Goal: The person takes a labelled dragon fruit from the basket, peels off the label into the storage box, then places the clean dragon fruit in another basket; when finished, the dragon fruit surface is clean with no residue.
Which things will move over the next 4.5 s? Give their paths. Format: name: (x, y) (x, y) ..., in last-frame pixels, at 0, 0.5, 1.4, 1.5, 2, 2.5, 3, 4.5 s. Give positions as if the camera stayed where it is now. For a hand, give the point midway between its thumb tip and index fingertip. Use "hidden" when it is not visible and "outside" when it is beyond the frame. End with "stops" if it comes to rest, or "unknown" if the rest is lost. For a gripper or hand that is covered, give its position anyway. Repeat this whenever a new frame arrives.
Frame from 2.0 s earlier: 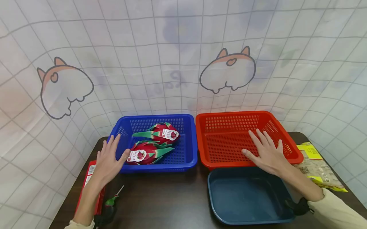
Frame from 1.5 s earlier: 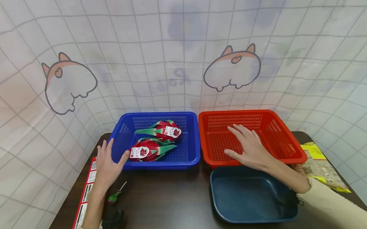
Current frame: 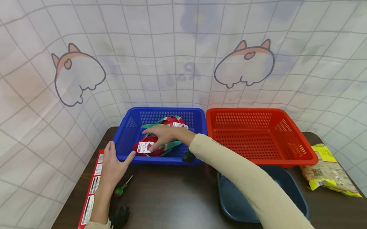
red and green dragon fruit: (153, 146) (152, 146) (153, 146) (153, 147) (154, 147) (154, 147) (154, 140) (162, 175)
white and red fruit label: (145, 148) (146, 147) (145, 147) (146, 148) (147, 148) (147, 147) (148, 138) (157, 171)
right hand: (147, 141) (147, 145) (147, 143) (147, 143) (145, 140) (145, 138) (146, 129) (153, 156)

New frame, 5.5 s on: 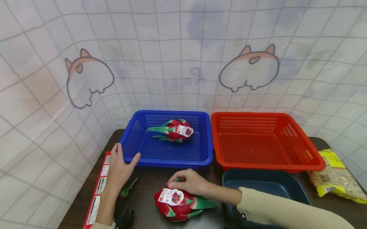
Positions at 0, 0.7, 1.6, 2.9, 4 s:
white and red fruit label: (171, 197) (172, 194) (173, 187) stops
left hand: (131, 147) (132, 146) (171, 186) (178, 191) (178, 190)
right hand: (169, 182) (172, 181) (177, 176) (178, 184) (174, 182)

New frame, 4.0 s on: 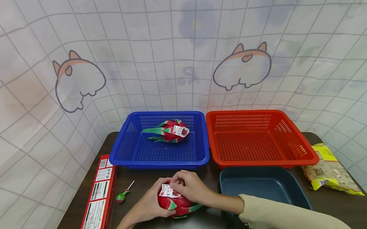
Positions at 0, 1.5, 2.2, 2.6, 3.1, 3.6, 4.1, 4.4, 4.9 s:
white and red fruit label: (170, 191) (172, 187) (236, 183) (238, 189) (234, 190) stops
right hand: (171, 183) (172, 179) (231, 176) (235, 182) (231, 184) (230, 186) (230, 189) stops

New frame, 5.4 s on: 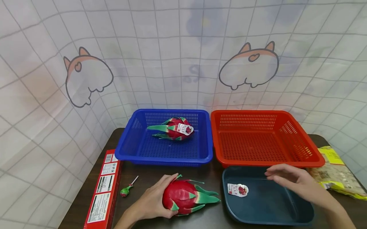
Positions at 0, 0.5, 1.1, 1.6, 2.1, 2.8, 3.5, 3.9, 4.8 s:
red and green dragon fruit: (182, 197) (183, 197) (182, 197) (182, 199) (185, 201) (182, 202) (206, 186) (236, 162) (242, 130)
left hand: (180, 188) (180, 188) (180, 188) (182, 191) (183, 196) (180, 195) (201, 182) (230, 157) (236, 127)
right hand: (267, 170) (311, 148) (312, 151) (307, 152) stops

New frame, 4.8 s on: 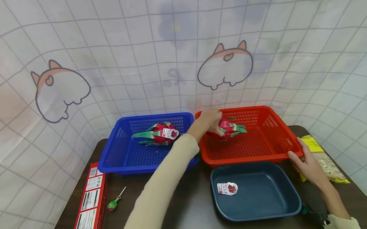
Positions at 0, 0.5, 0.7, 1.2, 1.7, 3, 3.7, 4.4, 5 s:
left hand: (220, 126) (219, 127) (219, 128) (218, 125) (218, 122) (196, 147) (158, 156) (120, 149) (113, 157)
right hand: (289, 144) (289, 144) (289, 144) (288, 144) (288, 144) (286, 143) (239, 152) (201, 151) (164, 128)

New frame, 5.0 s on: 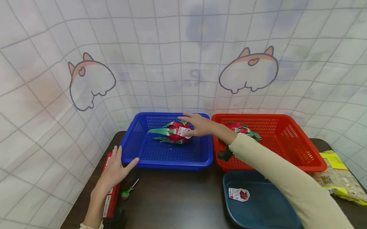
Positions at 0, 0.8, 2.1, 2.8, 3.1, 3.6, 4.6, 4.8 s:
red and green dragon fruit: (177, 132) (177, 134) (175, 136) (172, 135) (172, 136) (172, 136) (170, 125) (167, 124)
right hand: (181, 126) (170, 124) (168, 130) (164, 129) (165, 129) (164, 129) (162, 118) (160, 116)

